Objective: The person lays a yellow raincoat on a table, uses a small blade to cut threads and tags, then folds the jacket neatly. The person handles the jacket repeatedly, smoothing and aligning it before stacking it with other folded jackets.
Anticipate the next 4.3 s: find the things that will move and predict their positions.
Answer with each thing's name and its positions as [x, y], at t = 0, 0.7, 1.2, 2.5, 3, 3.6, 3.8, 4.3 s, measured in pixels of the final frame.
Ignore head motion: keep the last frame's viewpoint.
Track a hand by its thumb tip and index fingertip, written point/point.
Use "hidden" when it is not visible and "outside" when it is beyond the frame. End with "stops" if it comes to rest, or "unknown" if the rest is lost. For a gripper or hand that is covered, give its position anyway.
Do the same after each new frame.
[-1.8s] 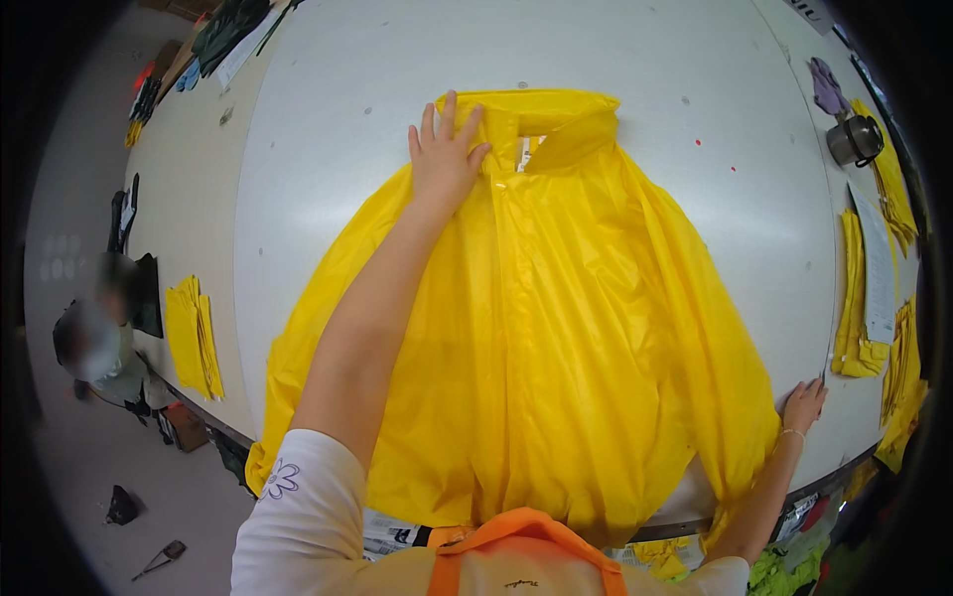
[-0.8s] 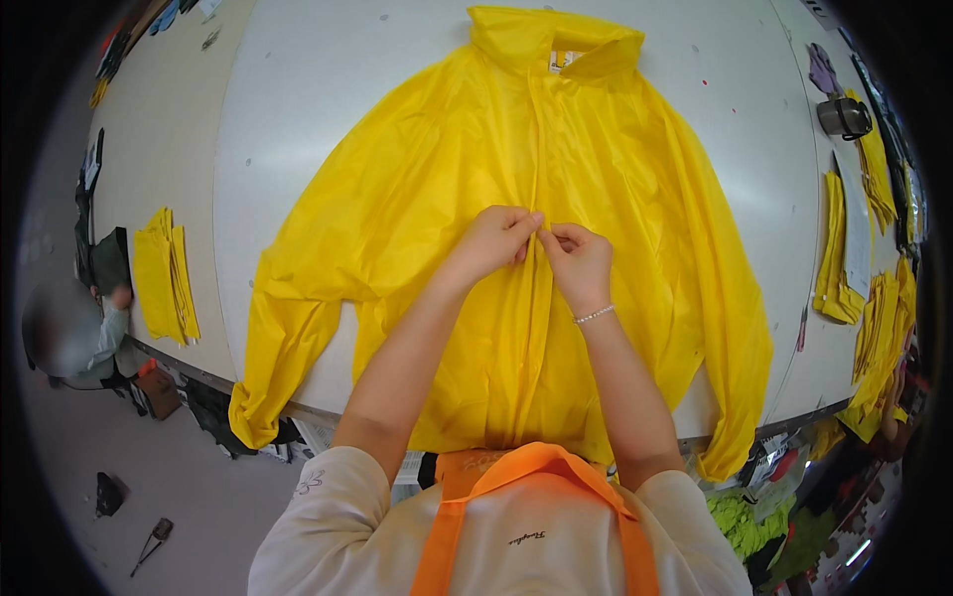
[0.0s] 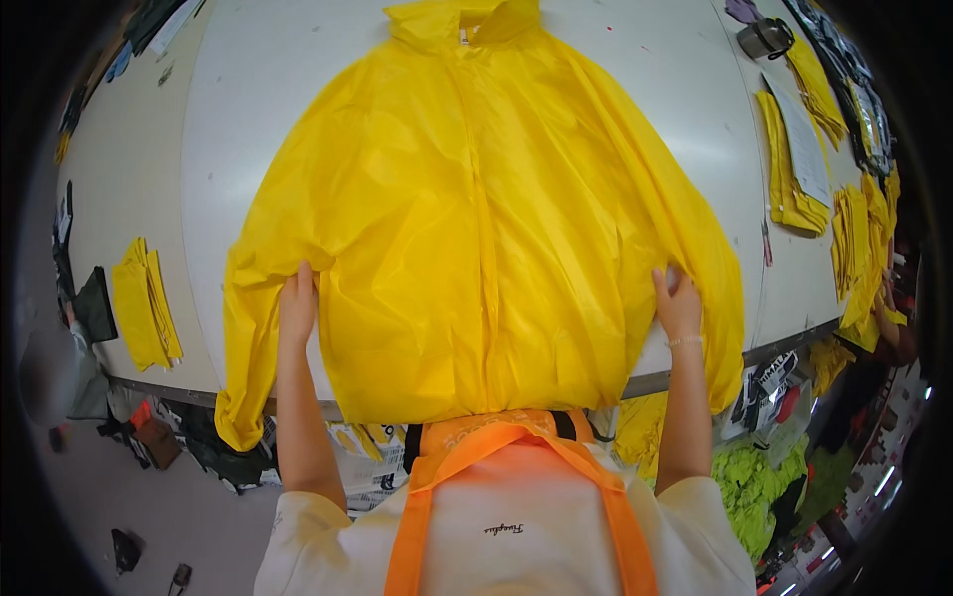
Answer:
yellow raincoat: [484, 253] [494, 196] [488, 198] [491, 186] [490, 175] [485, 172] [490, 187] [500, 191]
left hand: [300, 259]/[315, 279] [258, 158]/[236, 169] [480, 227]/[458, 242] [425, 263]/[398, 230] [498, 274]/[491, 289] [496, 282]/[477, 262] [496, 369]/[484, 376] [508, 378]/[499, 389]
right hand: [659, 267]/[677, 266] [730, 125]/[754, 121] [496, 247]/[504, 239] [591, 236]/[615, 205] [514, 297]/[517, 288] [491, 259]/[498, 259] [523, 353]/[535, 350] [509, 394]/[514, 388]

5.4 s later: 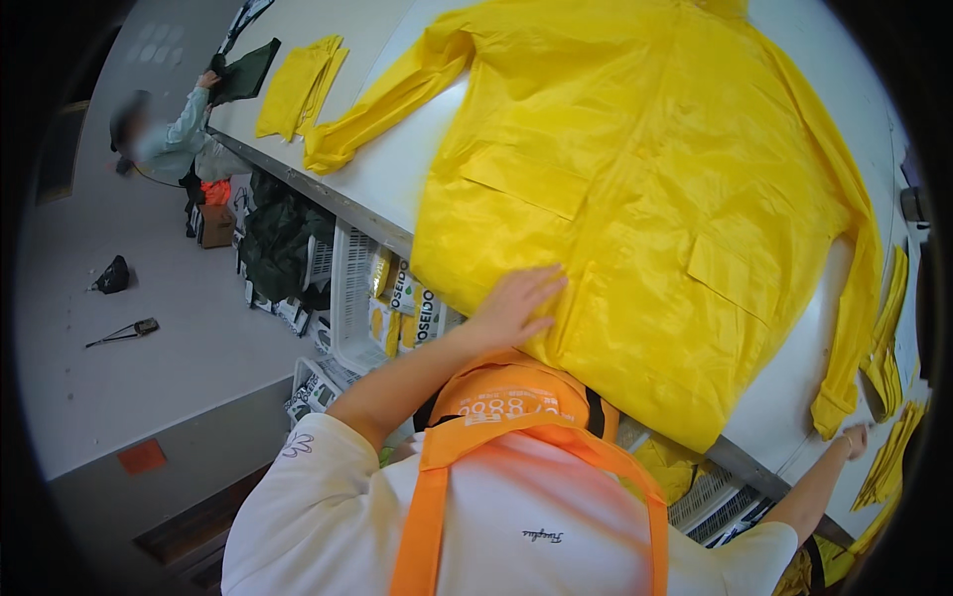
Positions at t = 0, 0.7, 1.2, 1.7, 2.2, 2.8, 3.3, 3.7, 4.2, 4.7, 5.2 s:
yellow raincoat: [640, 142] [645, 134] [638, 123] [631, 127] [630, 126] [565, 101] [458, 116] [432, 119] [438, 119] [445, 119] [447, 120]
small thread snips: hidden [541, 185] [502, 153] [544, 196] [620, 141] [584, 195] [401, 182] [400, 156] [402, 165] [394, 184] [401, 178]
left hand: [546, 310]/[554, 271] [497, 141]/[495, 139] [496, 139]/[496, 138] [424, 196]/[418, 192] [496, 172]/[510, 134] [331, 128]/[325, 132] [372, 171]/[393, 181] [369, 175]/[380, 178] [366, 180]/[385, 183] [376, 182]/[388, 192] [375, 170]/[390, 179]
right hand: [861, 425]/[863, 425] [529, 184]/[547, 183] [495, 154]/[507, 153] [538, 196]/[556, 179] [607, 146]/[623, 158] [570, 187]/[577, 201] [396, 183]/[395, 170] [382, 169]/[391, 159] [384, 179]/[392, 175] [395, 190]/[387, 177] [393, 185]/[409, 173]

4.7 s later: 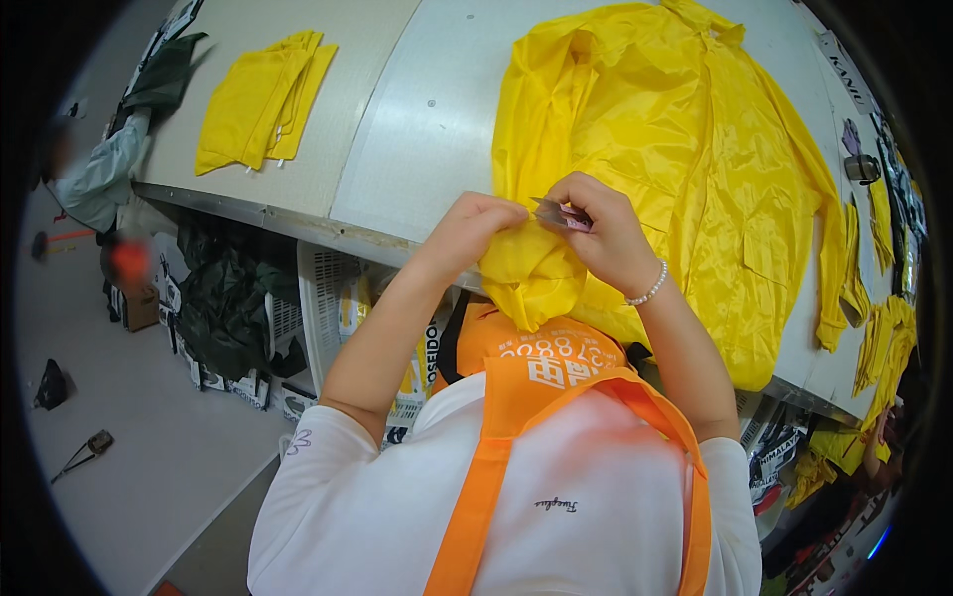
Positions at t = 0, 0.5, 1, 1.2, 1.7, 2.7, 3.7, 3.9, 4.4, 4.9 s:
small thread snips: [563, 216] [583, 210] [566, 212] [566, 211] [603, 204] [585, 209] [658, 195] [674, 192] [659, 261] [604, 294]
left hand: [517, 213]/[529, 225] [511, 196]/[527, 208] [522, 198]/[537, 213] [522, 200]/[536, 214] [520, 197]/[537, 210] [530, 194]/[545, 211] [492, 166]/[472, 142] [489, 205]/[476, 187] [485, 217]/[480, 198] [501, 240]/[516, 238]
right hand: [559, 223]/[552, 207] [579, 218]/[588, 203] [564, 222]/[574, 205] [565, 223]/[576, 208] [570, 213]/[571, 180] [578, 218]/[587, 204] [556, 240]/[577, 236] [635, 190]/[657, 196] [620, 244]/[647, 249] [600, 287]/[609, 274]

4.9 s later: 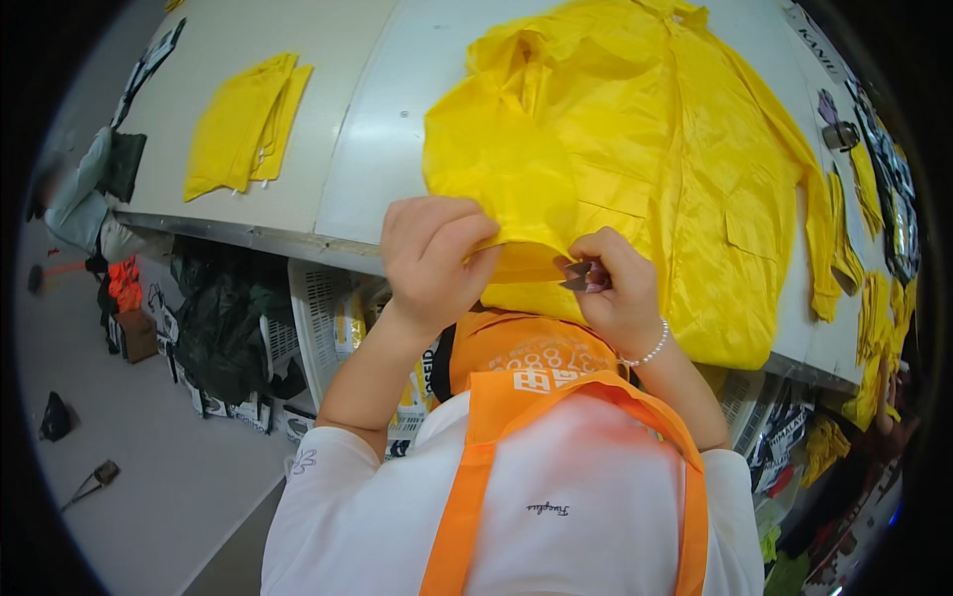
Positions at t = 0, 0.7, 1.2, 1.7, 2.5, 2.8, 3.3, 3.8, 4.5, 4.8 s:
yellow raincoat: [667, 149] [701, 182] [721, 196] [720, 180] [703, 171] [690, 168] [700, 165] [713, 164] [695, 154] [692, 151]
small thread snips: [584, 277] [698, 303] [701, 302] [690, 270] [760, 258] [767, 200] [778, 204] [779, 254] stops
left hand: [475, 230]/[486, 224] [593, 278]/[611, 270] [666, 274]/[685, 277] [655, 269]/[674, 275] [714, 319]/[717, 282] [706, 328]/[709, 291] [764, 255]/[766, 233] [767, 252]/[767, 244] [761, 239]/[756, 236] [761, 238]/[755, 236]
right hand: [579, 271]/[585, 256] [674, 308]/[689, 286] [695, 291]/[705, 276] [689, 281]/[689, 269] [767, 260]/[766, 248] [762, 209]/[762, 208] [772, 207]/[767, 210] [774, 251]/[767, 248] [779, 261]/[780, 257] [775, 257]/[778, 256]

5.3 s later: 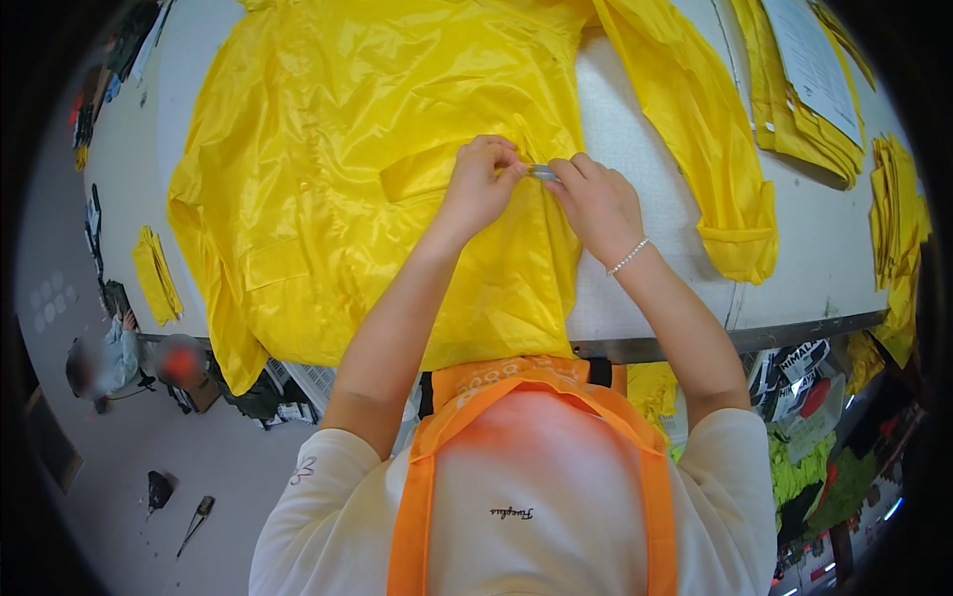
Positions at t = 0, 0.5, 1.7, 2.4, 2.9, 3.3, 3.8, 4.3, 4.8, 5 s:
yellow raincoat: [319, 161] [320, 177] [318, 243] [308, 266] [308, 286] [309, 308] [315, 316] [314, 306] [312, 287] [312, 285]
small thread snips: [542, 174] [541, 158] [667, 299] [697, 311] [741, 375] [680, 405] [641, 444] [651, 450] [657, 461] [674, 455]
left hand: [521, 167]/[514, 168] [448, 332]/[434, 341] [518, 288]/[538, 261] [564, 326]/[548, 307] [491, 350]/[462, 369] [542, 415]/[537, 453] [577, 433]/[566, 467] [581, 436]/[569, 469] [587, 437]/[573, 470] [612, 439]/[611, 450]
right hand: [552, 187]/[562, 179] [525, 180]/[537, 144] [625, 308]/[629, 282] [655, 303]/[678, 318] [727, 342]/[734, 373] [651, 397]/[680, 404] [631, 454]/[656, 436] [635, 459]/[661, 443] [626, 456]/[644, 454] [647, 437]/[653, 448]

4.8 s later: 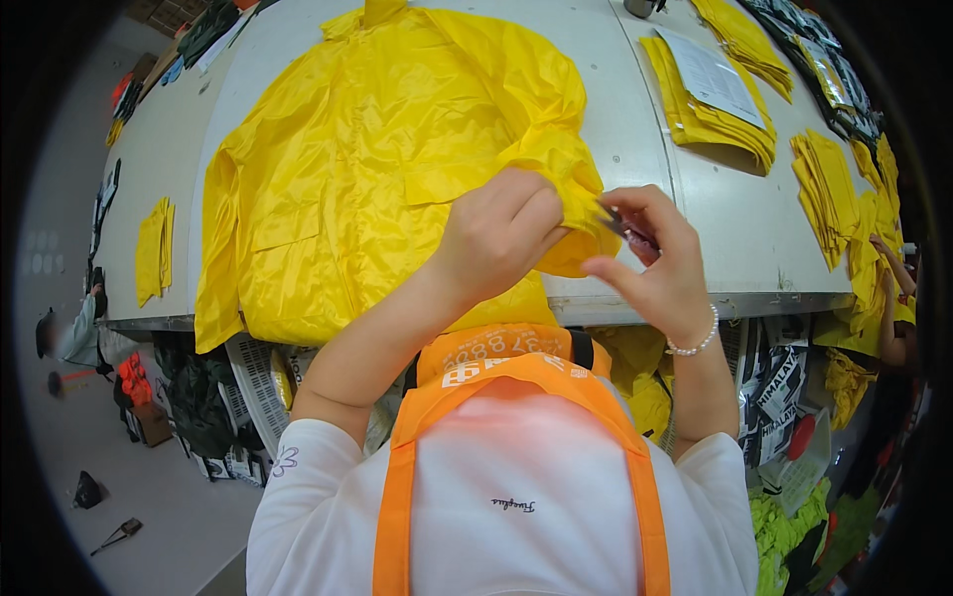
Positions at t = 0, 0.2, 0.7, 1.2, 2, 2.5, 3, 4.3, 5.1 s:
yellow raincoat: [354, 158] [355, 157] [355, 158] [360, 154] [358, 156] [346, 154] [347, 145] [321, 169] [255, 173]
small thread snips: [624, 228] [638, 231] [639, 226] [668, 193] [650, 211] [522, 164] [463, 150] [359, 294] [273, 280]
left hand: [559, 224]/[550, 218] [578, 214]/[576, 197] [595, 185]/[585, 185] [581, 161]/[577, 171] [596, 182]/[591, 192] [318, 309]/[297, 281] [313, 183]/[292, 160] [314, 299]/[309, 290] [244, 316]/[245, 318]
right hand: [597, 239]/[607, 214] [610, 226]/[613, 209] [619, 225]/[631, 206] [638, 204]/[665, 184] [632, 216]/[649, 204] [592, 317]/[586, 284] [465, 154]/[460, 124] [346, 296]/[355, 296] [277, 281]/[274, 273]

